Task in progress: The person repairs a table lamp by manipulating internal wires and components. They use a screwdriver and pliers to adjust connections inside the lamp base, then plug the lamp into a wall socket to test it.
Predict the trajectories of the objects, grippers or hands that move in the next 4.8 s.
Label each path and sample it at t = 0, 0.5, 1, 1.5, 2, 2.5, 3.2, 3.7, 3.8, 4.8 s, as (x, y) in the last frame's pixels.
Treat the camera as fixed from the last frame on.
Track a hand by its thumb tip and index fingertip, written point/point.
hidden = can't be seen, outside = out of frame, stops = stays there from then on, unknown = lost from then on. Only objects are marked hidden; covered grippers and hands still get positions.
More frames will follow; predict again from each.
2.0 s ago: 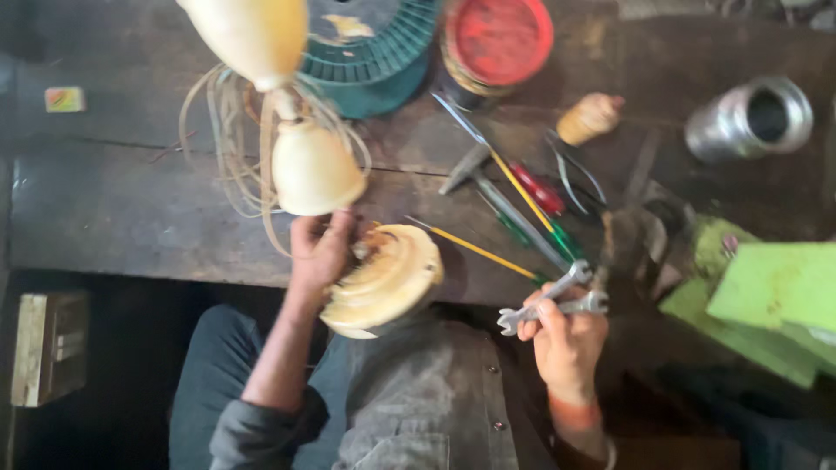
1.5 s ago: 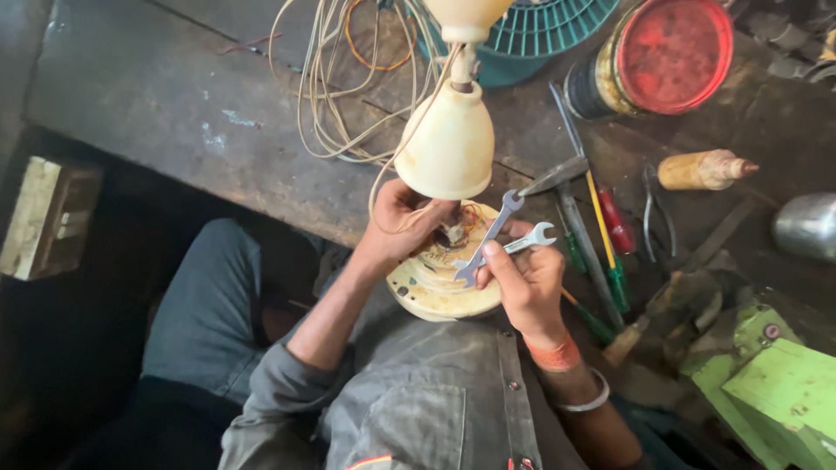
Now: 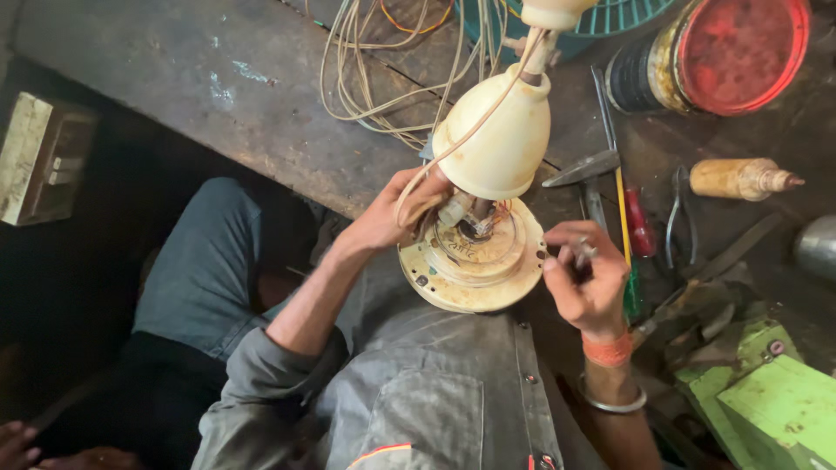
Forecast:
bluish steel open-ended spanner: (583, 256) (530, 227) (521, 224) (518, 222) (516, 225) (517, 224) (521, 221) (522, 223) (522, 222) (512, 220)
silver open-ended spanner: hidden hidden hidden hidden hidden (443, 206) hidden hidden hidden (414, 209)
left hand: (443, 173)/(460, 191) (460, 212)/(480, 194) (446, 231)/(445, 223) (451, 225)/(464, 212) (451, 233)/(472, 229) (460, 222)/(489, 203) (440, 207)/(426, 217) (441, 219)/(456, 201) (441, 223)/(451, 208) (469, 190)/(464, 204)
right hand: (551, 259)/(548, 241) (505, 212)/(511, 204) (497, 219)/(508, 213) (494, 219)/(505, 214) (495, 220)/(505, 214) (495, 220)/(502, 214) (498, 221)/(502, 210) (495, 220)/(500, 209) stops

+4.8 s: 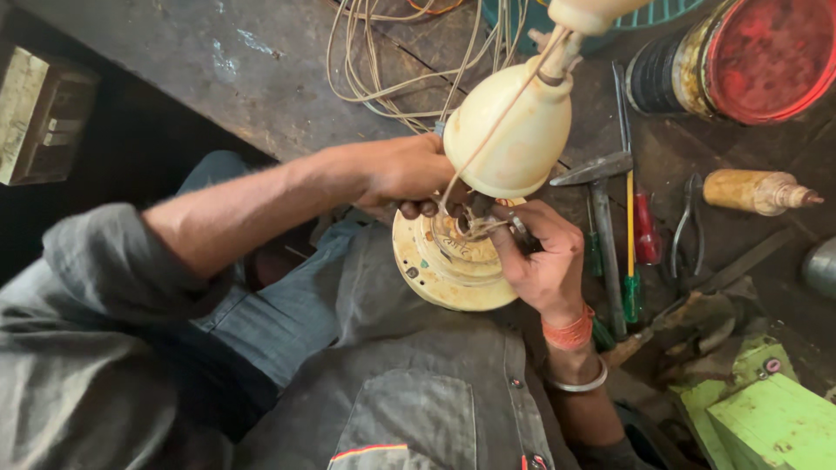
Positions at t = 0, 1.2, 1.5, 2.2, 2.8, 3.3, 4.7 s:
cream fan motor with rod and two cups (lamp-like assembly): (508, 133) (524, 146) (525, 138) (542, 132) (538, 129) (546, 120) (542, 117)
bluish steel open-ended spanner: (517, 227) (524, 229) (531, 229) (522, 248) (614, 260) (558, 234) (607, 234)
silver open-ended spanner: (415, 205) (431, 205) (435, 206) (569, 282) (679, 310) (614, 296) (592, 288)
left hand: (475, 191)/(468, 204) (475, 204)/(452, 200) (481, 205)/(469, 209) (478, 197)/(495, 194) (491, 239)/(488, 197) (507, 227)/(484, 190) (499, 217)/(471, 187)
right hand: (496, 224)/(502, 211) (496, 227)/(502, 211) (504, 228)/(517, 209) (544, 251)/(561, 248) (646, 265)/(657, 267) (578, 244)/(616, 258) (616, 251)/(571, 275)

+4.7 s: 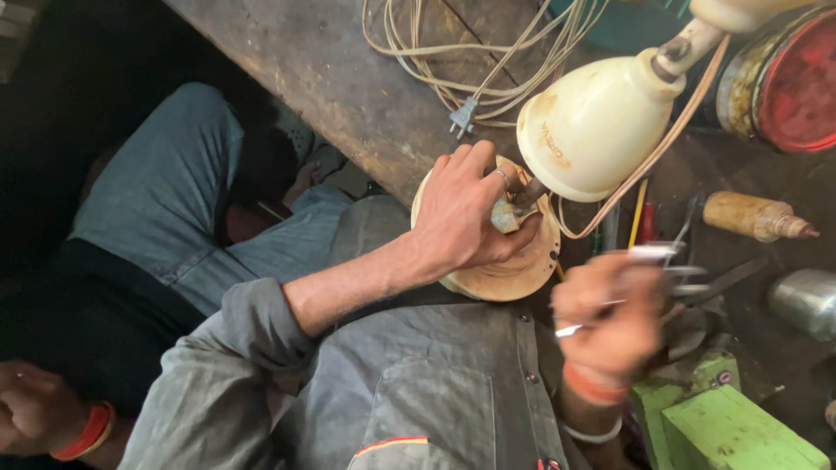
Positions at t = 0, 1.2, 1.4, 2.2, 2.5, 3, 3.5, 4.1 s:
cream fan motor with rod and two cups (lamp-like assembly): (596, 128) (610, 143) (601, 141) (552, 126) (560, 131) (586, 152) (588, 139) (594, 147)
bluish steel open-ended spanner: (649, 253) (548, 251) (526, 267) (593, 249) (582, 247) (543, 244) (568, 251) (633, 247)
silver open-ended spanner: (627, 304) hidden hidden hidden hidden (506, 190) hidden hidden
left hand: (532, 222)/(510, 189) (528, 253)/(542, 189) (516, 249)/(538, 176) (517, 201)/(500, 198) (510, 199)/(508, 189) (529, 225)/(548, 195) (548, 203)/(570, 168) (550, 194)/(559, 173)
right hand: (655, 271)/(608, 290) (538, 239)/(545, 211) (518, 263)/(534, 206) (591, 256)/(589, 224) (555, 228)/(565, 217) (520, 236)/(528, 223) (577, 254)/(572, 226) (628, 251)/(641, 246)

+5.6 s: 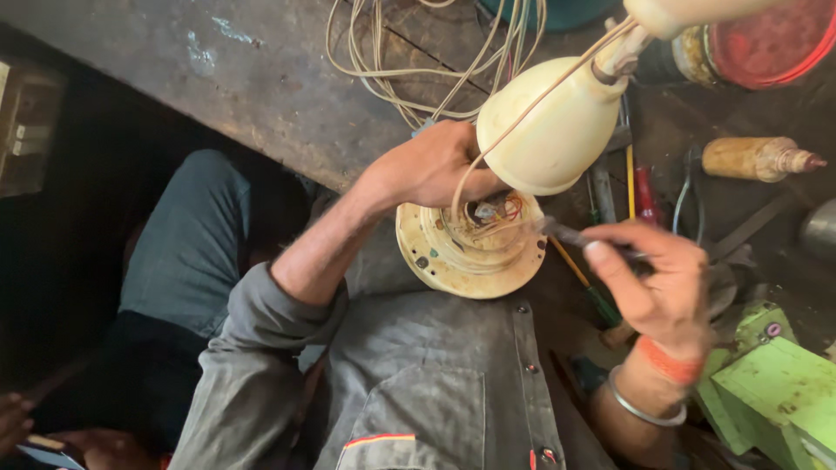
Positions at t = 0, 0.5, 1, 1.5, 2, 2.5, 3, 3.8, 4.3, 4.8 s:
bluish steel open-ended spanner: (588, 243) (541, 203) (544, 215) (578, 217) (544, 201) (546, 199) (549, 219) (546, 203) (544, 216) (534, 205)
right hand: (593, 245)/(587, 231) (567, 209)/(576, 199) (547, 218)/(557, 206) (581, 217)/(585, 206) (560, 206)/(564, 188) (541, 207)/(573, 186) (543, 223)/(563, 226) (529, 209)/(545, 192) (532, 218)/(556, 219) (517, 209)/(539, 189)

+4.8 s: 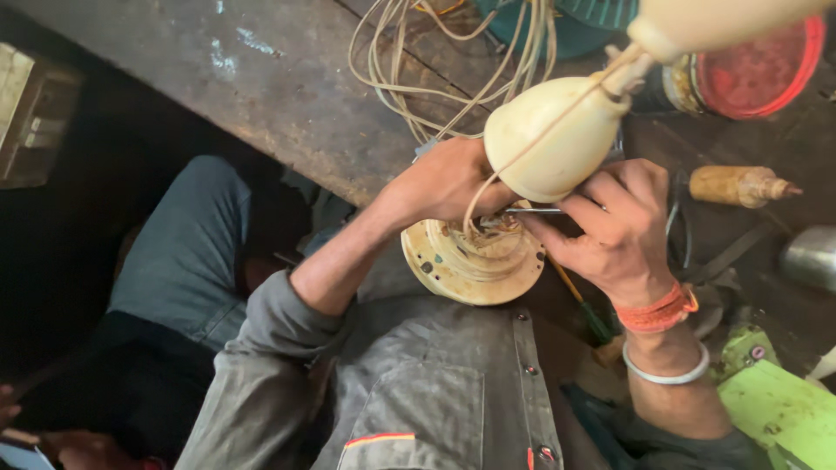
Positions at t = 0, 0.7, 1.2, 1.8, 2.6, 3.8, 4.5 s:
bluish steel open-ended spanner: (542, 210) (550, 222) (543, 208) (553, 202) (560, 224) (557, 201) hidden
right hand: (525, 214)/(548, 195) (524, 219)/(551, 219) (523, 214)/(554, 196) (526, 210)/(558, 186) (533, 223)/(574, 223) (529, 212)/(549, 176) (524, 211)/(540, 177)

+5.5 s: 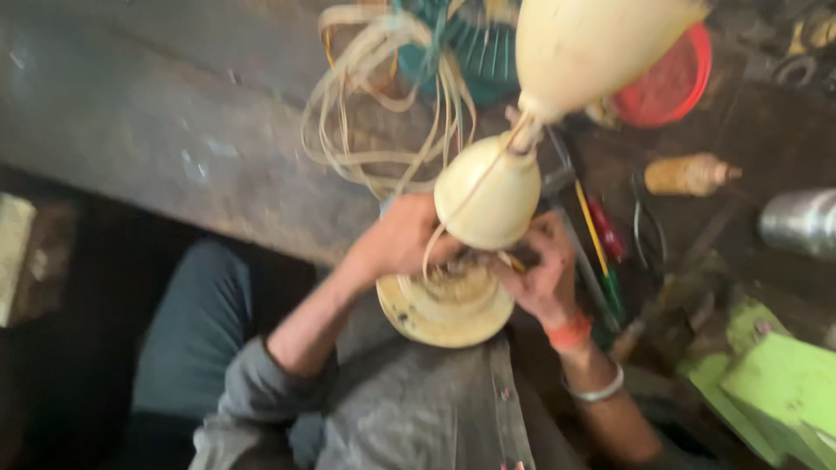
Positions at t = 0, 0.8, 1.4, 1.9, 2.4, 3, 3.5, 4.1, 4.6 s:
cream fan motor with rod and two cups (lamp-like assembly): (487, 193) (501, 162) (500, 159) (503, 150) (509, 174) stops
bluish steel open-ended spanner: (513, 260) (508, 224) (507, 224) (507, 218) (542, 243) (519, 238) (508, 238) (494, 237) hidden
left hand: (478, 231)/(496, 194) (484, 220)/(491, 197) (485, 213)/(489, 191) (488, 207)/(485, 190) (490, 220)/(494, 197) (489, 225)/(496, 203) (489, 226)/(495, 206) (484, 223)/(486, 198) (481, 222)/(488, 196)
right hand: (486, 253)/(505, 231) (494, 239)/(502, 209) (490, 227)/(506, 196) (496, 227)/(512, 199) (550, 249)/(552, 231) (530, 243)/(526, 225) (517, 243)/(515, 231) (502, 237)/(504, 230) (494, 238)/(491, 232)

